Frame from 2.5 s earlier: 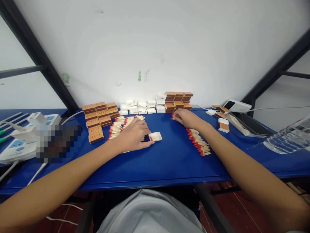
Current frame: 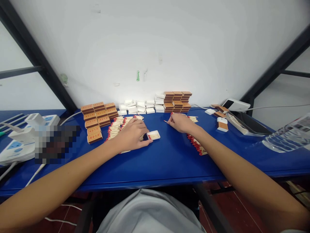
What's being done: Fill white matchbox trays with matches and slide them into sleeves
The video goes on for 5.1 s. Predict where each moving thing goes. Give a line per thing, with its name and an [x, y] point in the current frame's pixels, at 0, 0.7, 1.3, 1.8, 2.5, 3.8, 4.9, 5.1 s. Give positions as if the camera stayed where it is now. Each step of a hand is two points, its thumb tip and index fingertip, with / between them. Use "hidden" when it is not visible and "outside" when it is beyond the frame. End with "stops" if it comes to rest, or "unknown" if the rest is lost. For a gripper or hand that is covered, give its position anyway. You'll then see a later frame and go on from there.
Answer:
red-tipped wooden match: [168, 122] [152, 132] hidden hidden hidden hidden hidden hidden
red-tipped wooden match: hidden hidden hidden [175, 118] [153, 134] hidden hidden hidden
right hand: [169, 123]/[173, 128] [155, 133]/[157, 135] [176, 116]/[175, 118] [176, 119]/[177, 121] [157, 132]/[159, 135] [158, 131]/[159, 133] [174, 115]/[174, 117] [178, 116]/[177, 118]

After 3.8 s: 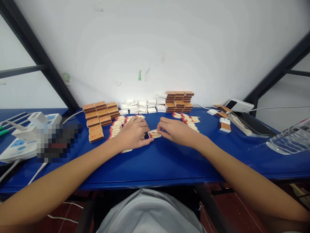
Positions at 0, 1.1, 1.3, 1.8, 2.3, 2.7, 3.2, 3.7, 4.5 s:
red-tipped wooden match: hidden hidden hidden [175, 119] [175, 120] [169, 120] [154, 133] hidden hidden
right hand: [160, 131]/[161, 133] [176, 115]/[175, 116] [179, 116]/[178, 118] [176, 118]/[179, 120] [175, 120]/[177, 122] [169, 120]/[172, 123] [158, 132]/[158, 133] [176, 119]/[179, 122] [174, 119]/[176, 121]

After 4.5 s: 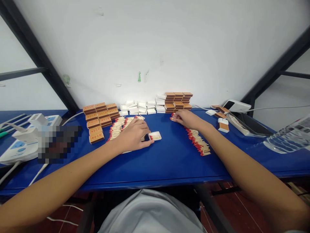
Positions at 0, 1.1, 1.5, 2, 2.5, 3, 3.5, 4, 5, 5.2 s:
red-tipped wooden match: hidden hidden [174, 119] [173, 120] [172, 121] [172, 121] [169, 123] [154, 134] hidden hidden
right hand: [173, 119]/[176, 122] [164, 123]/[164, 124] [176, 119]/[178, 121] [174, 120]/[175, 122] [171, 120]/[172, 121] [169, 121]/[170, 121] [170, 122]/[171, 124] [155, 132]/[157, 134] [171, 120]/[171, 121] [175, 120]/[176, 121]

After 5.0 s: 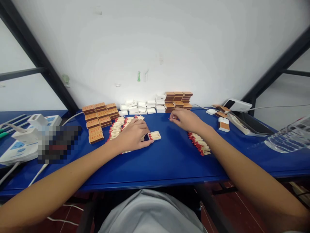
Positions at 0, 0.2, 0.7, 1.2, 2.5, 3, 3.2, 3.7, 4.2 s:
red-tipped wooden match: [173, 119] [173, 119] [172, 120] [171, 120] [154, 133] hidden hidden hidden hidden
red-tipped wooden match: hidden hidden hidden hidden hidden hidden [174, 118] [171, 120] [168, 121]
right hand: [171, 119]/[171, 121] [175, 119]/[177, 121] [174, 120]/[176, 122] [172, 120]/[174, 122] [156, 133]/[158, 134] [173, 118]/[174, 118] [176, 117]/[177, 119] [172, 119]/[172, 121] [169, 120]/[169, 122]

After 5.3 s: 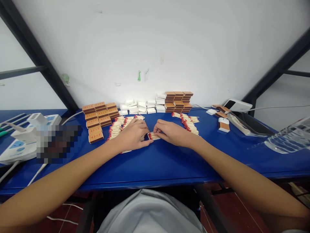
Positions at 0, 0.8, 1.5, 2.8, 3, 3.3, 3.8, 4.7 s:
red-tipped wooden match: hidden hidden [173, 119] [153, 133] [153, 133] [154, 134] hidden hidden
right hand: [156, 133]/[156, 135] [173, 118]/[173, 120] [174, 117]/[175, 120] [155, 131]/[156, 134] [156, 131]/[156, 133] [156, 132]/[157, 134] [171, 117]/[172, 118] [176, 116]/[177, 117]

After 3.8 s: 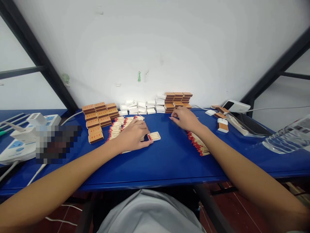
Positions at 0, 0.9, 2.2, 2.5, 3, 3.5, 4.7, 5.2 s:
red-tipped wooden match: [172, 118] [174, 118] [171, 121] [171, 121] [152, 134] [153, 135] hidden hidden
right hand: [171, 117]/[172, 118] [176, 116]/[176, 117] [171, 121]/[172, 121] [171, 120]/[172, 122] [154, 132]/[156, 135] [156, 132]/[156, 134] [172, 118]/[174, 120] [173, 118]/[173, 120]

